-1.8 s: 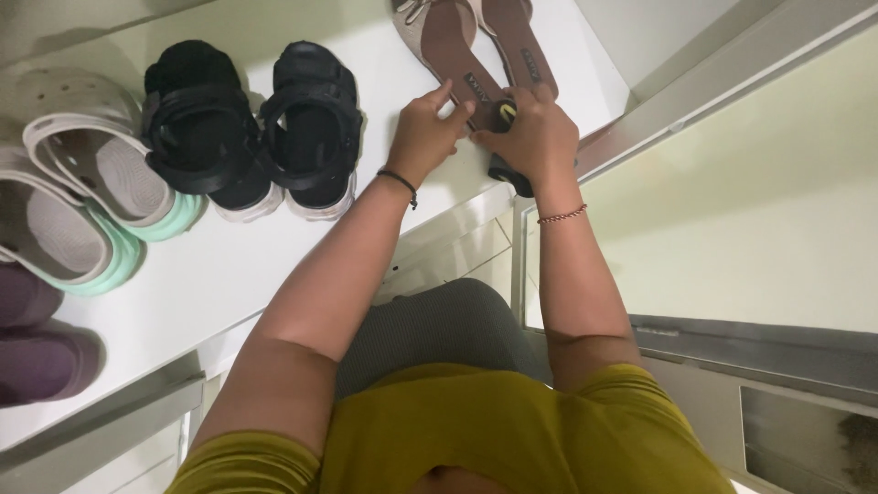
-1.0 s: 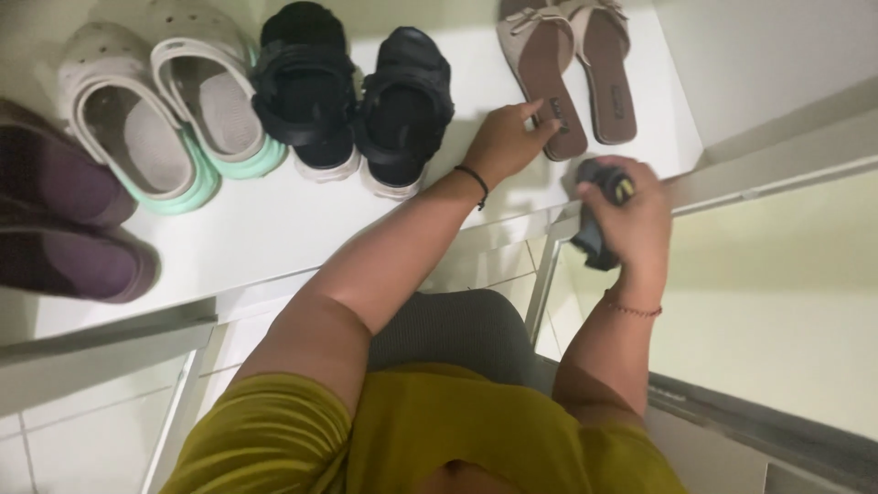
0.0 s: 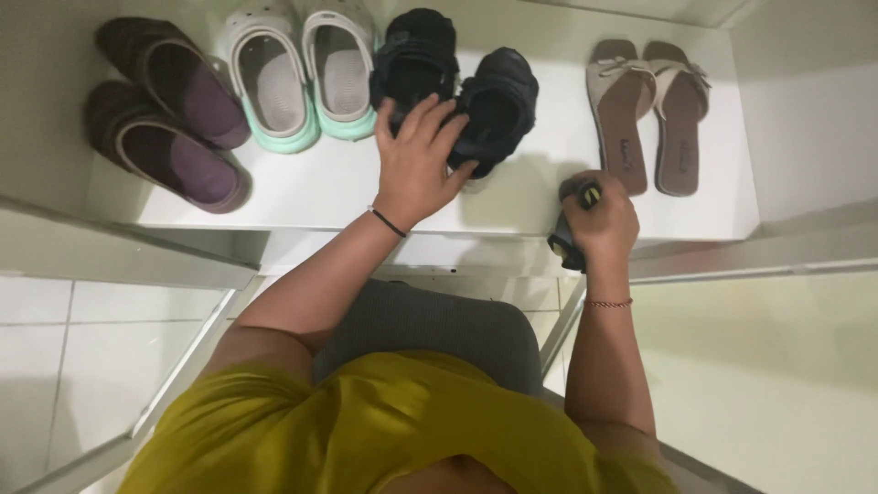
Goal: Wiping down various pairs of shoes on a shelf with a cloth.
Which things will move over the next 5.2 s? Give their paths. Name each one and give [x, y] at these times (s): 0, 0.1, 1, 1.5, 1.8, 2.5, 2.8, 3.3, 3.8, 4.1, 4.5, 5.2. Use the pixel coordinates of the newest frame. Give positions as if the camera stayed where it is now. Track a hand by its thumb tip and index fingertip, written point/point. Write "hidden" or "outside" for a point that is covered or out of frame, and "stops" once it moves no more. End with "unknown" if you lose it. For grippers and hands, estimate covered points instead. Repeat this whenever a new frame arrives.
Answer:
gray cloth with black and yellow trim: [572, 220] [573, 219] [507, 203] [503, 201] [568, 168] [553, 206] [562, 215] [626, 238] [591, 216] [591, 139] [496, 176] [477, 207]
black strap sandal with white sole: [491, 115] [491, 113] [482, 156] [476, 153] [476, 155] [482, 173] [475, 172] [528, 173] [505, 144] [455, 138] [423, 144] [413, 141]
left hand: [472, 160]/[462, 116] [472, 157]/[458, 126] [450, 150]/[441, 153] [453, 152]/[439, 162] [446, 157]/[447, 162] [448, 166]/[442, 171] [441, 167]/[440, 164] [453, 177]/[470, 121] [499, 172]/[490, 110] [420, 124]/[429, 87] [409, 106]/[422, 77] [424, 119]/[444, 85]
right hand: [572, 203]/[580, 183] [572, 204]/[579, 181] [490, 217]/[491, 195] [487, 219]/[489, 184] [564, 170]/[577, 132] [545, 201]/[554, 125] [549, 200]/[559, 142] [623, 218]/[627, 170] [578, 225]/[591, 167] [594, 146]/[615, 107] [482, 231]/[472, 191] [472, 269]/[453, 233]

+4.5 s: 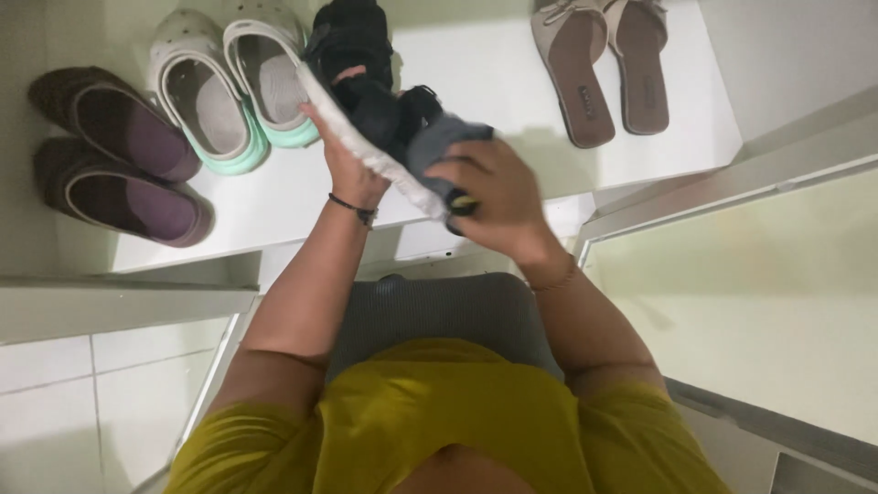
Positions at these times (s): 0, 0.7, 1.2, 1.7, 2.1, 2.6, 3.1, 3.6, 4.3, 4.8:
gray cloth with black and yellow trim: [447, 154] [434, 189] [444, 168] [469, 188] [443, 251] [512, 204] [524, 153] [458, 161] [449, 117] [433, 121]
black strap sandal with white sole: [373, 137] [363, 136] [369, 141] [371, 149] [342, 167] [483, 89] [513, 70] stops
black strap sandal with white sole: [348, 38] [348, 38] [348, 38] [348, 38] [348, 38] [348, 38] [348, 38] [350, 63] [377, 115] [373, 113]
left hand: [344, 102]/[352, 69] [362, 111]/[376, 72] [363, 116]/[388, 73] [349, 131]/[391, 82] [318, 137]/[367, 86] [315, 120]/[353, 62] [333, 128]/[337, 83] [399, 124]/[368, 84] [386, 160]/[367, 169] [362, 155]/[348, 161]
right hand: [447, 212]/[425, 174] [442, 252]/[417, 220] [451, 213]/[437, 188] [476, 200]/[469, 165] [435, 262]/[420, 198] [497, 194]/[517, 165] [519, 132]/[545, 113] [452, 173]/[452, 146] [436, 124]/[450, 110] [429, 133]/[421, 112]

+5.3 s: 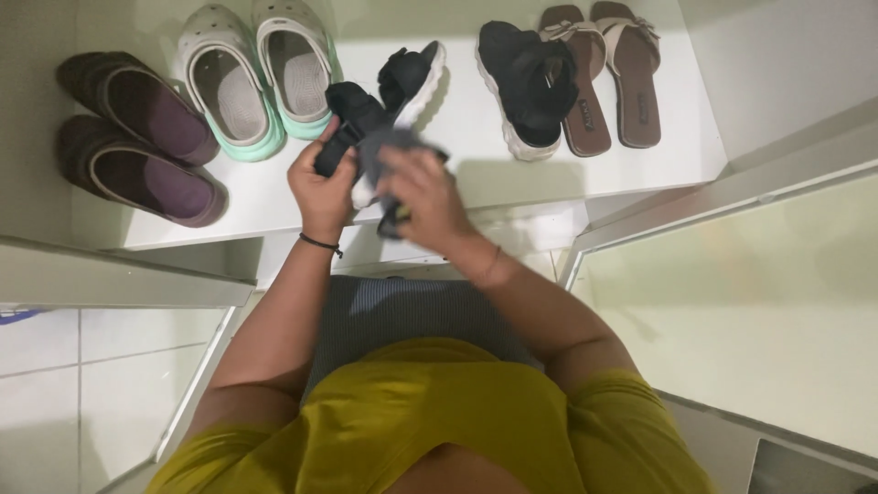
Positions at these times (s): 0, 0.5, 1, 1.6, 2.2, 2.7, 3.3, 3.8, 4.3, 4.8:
gray cloth with black and yellow trim: [391, 167] [456, 206] [427, 194] [406, 185] [459, 172] [475, 181] [547, 178] [543, 175] [537, 172] [536, 171]
black strap sandal with white sole: [381, 110] [402, 154] [407, 114] [366, 138] [356, 145] [358, 145] [429, 126] [456, 105] stops
gray clog with mint sole: [296, 66] [296, 66] [296, 66] [296, 66] [296, 66] [296, 66] [296, 66] [296, 66] [296, 66] [280, 74]
left hand: [357, 151]/[343, 165] [347, 178]/[341, 164] [356, 226]/[323, 110] [320, 175]/[277, 109] [317, 166]/[271, 113] [314, 165]/[256, 106] [390, 62]/[400, 51] [421, 32]/[412, 29] [421, 58]/[401, 17] [333, 128]/[309, 93]
right hand: [372, 223]/[380, 188] [478, 162]/[512, 62] [423, 198]/[425, 120] [419, 197]/[415, 177] [454, 184]/[446, 145] [471, 196]/[467, 174] [559, 190]/[569, 171] [556, 189]/[568, 174] [550, 183]/[564, 165] [547, 182]/[562, 161]

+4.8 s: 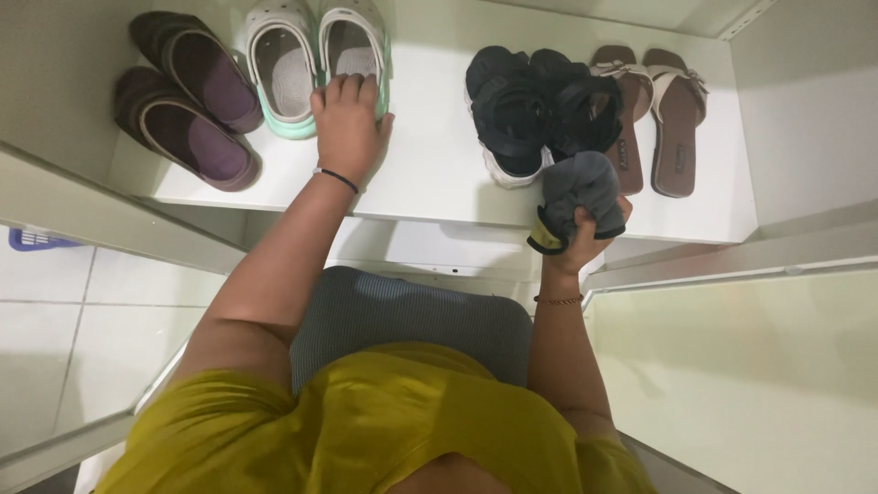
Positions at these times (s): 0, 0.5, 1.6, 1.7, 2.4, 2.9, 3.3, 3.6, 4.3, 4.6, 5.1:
gray cloth with black and yellow trim: [576, 199] [573, 197] [366, 123] [338, 135] [381, 135] [392, 125] [388, 135] [383, 140] [349, 217] [440, 159] [423, 145]
gray clog with mint sole: [354, 52] [379, 142] [327, 165] [321, 159] [334, 172] [345, 167] [354, 173] [352, 180] [367, 142] [372, 135] [379, 129]
left hand: [385, 116]/[370, 77] [385, 203]/[344, 185] [349, 198]/[319, 180] [347, 199]/[320, 178] [357, 205]/[326, 186] [360, 208]/[330, 188] [369, 206]/[336, 190] [367, 215]/[337, 195] [363, 219]/[327, 172] [397, 154]/[355, 95] [365, 96]/[336, 46]
right hand: [585, 212]/[604, 195] [572, 200]/[605, 189] [379, 137]/[356, 108] [341, 166]/[330, 144] [389, 171]/[373, 124] [389, 135]/[382, 114] [386, 132]/[388, 118] [378, 179]/[366, 143] [347, 228]/[341, 215] [440, 163]/[445, 145] [414, 167]/[414, 133]

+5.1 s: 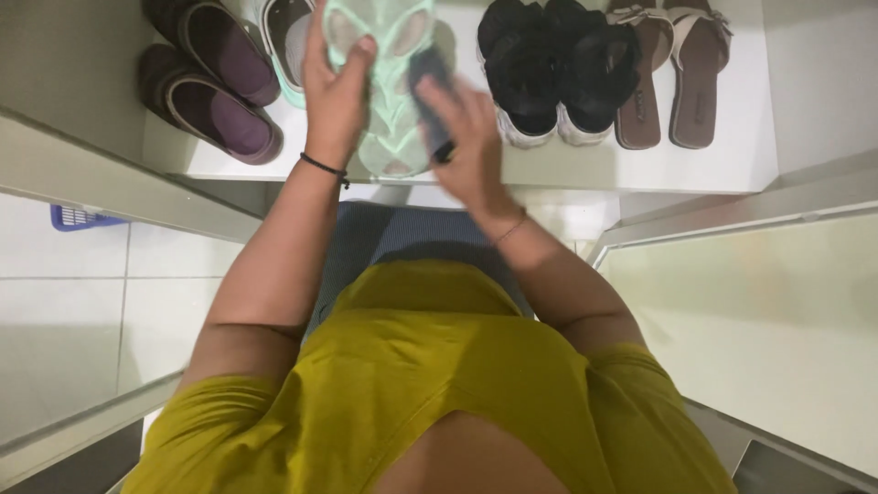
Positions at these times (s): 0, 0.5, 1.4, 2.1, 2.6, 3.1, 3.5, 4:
gray cloth with black and yellow trim: [431, 99] [405, 152] [437, 145] [614, 129] [599, 119] [597, 105] [597, 107] [601, 111]
gray clog with mint sole: [384, 82] [352, 89] [332, 94] [416, 27] [430, 89] [426, 72] [432, 55] [428, 54]
gray clog with mint sole: [285, 44] [285, 44] [285, 44] [285, 44] [285, 44] [285, 44] [285, 44] [272, 8]
left hand: [366, 49]/outside [311, 68]/[298, 24] [291, 88]/[306, 48] [423, 50]/outside [446, 53]/[448, 3] [441, 118]/[402, 56] [453, 117]/[414, 44] [331, 81]/[296, 19]
right hand: [423, 124]/[421, 85] [398, 171]/[394, 148] [429, 157]/[430, 118] [619, 122]/[644, 106] [593, 122]/[619, 103] [594, 107]/[619, 86] [588, 113]/[620, 93] [598, 110]/[625, 91]

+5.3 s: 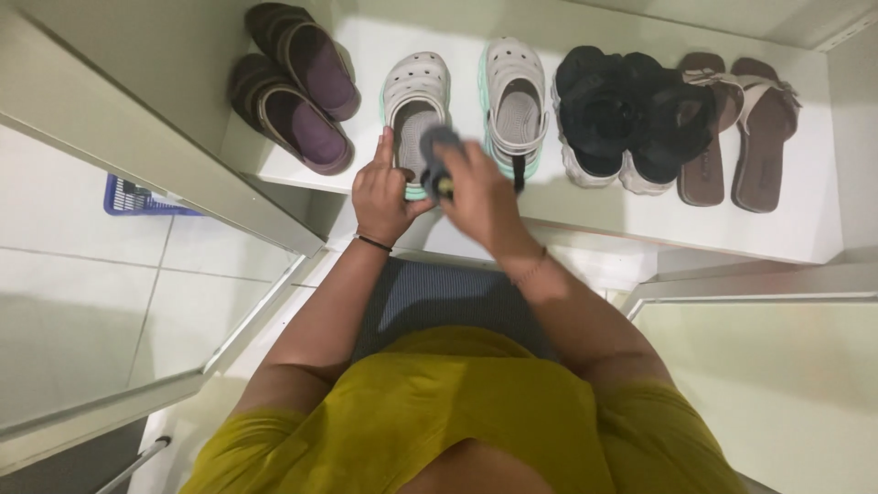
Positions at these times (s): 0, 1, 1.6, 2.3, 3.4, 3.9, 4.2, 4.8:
gray cloth with black and yellow trim: [439, 158] [448, 209] [425, 155] [414, 181] [430, 156] [387, 175] [472, 177] [577, 152]
gray clog with mint sole: [414, 121] [426, 125] [427, 114] [435, 106] [409, 107] [411, 104] [425, 112] [448, 103]
left hand: [444, 192]/[407, 177] [419, 178]/[386, 175] [382, 177]/[383, 159] [395, 187]/[386, 171] [361, 153]/[371, 156] [308, 130]/[345, 131] [289, 129]/[357, 125] [461, 171]/[431, 154]
right hand: [442, 199]/[437, 146] [443, 211]/[442, 180] [412, 185]/[416, 129] [421, 198]/[397, 159] [429, 169]/[425, 132] [384, 183]/[385, 151] [460, 167]/[454, 156] [579, 159]/[585, 137]

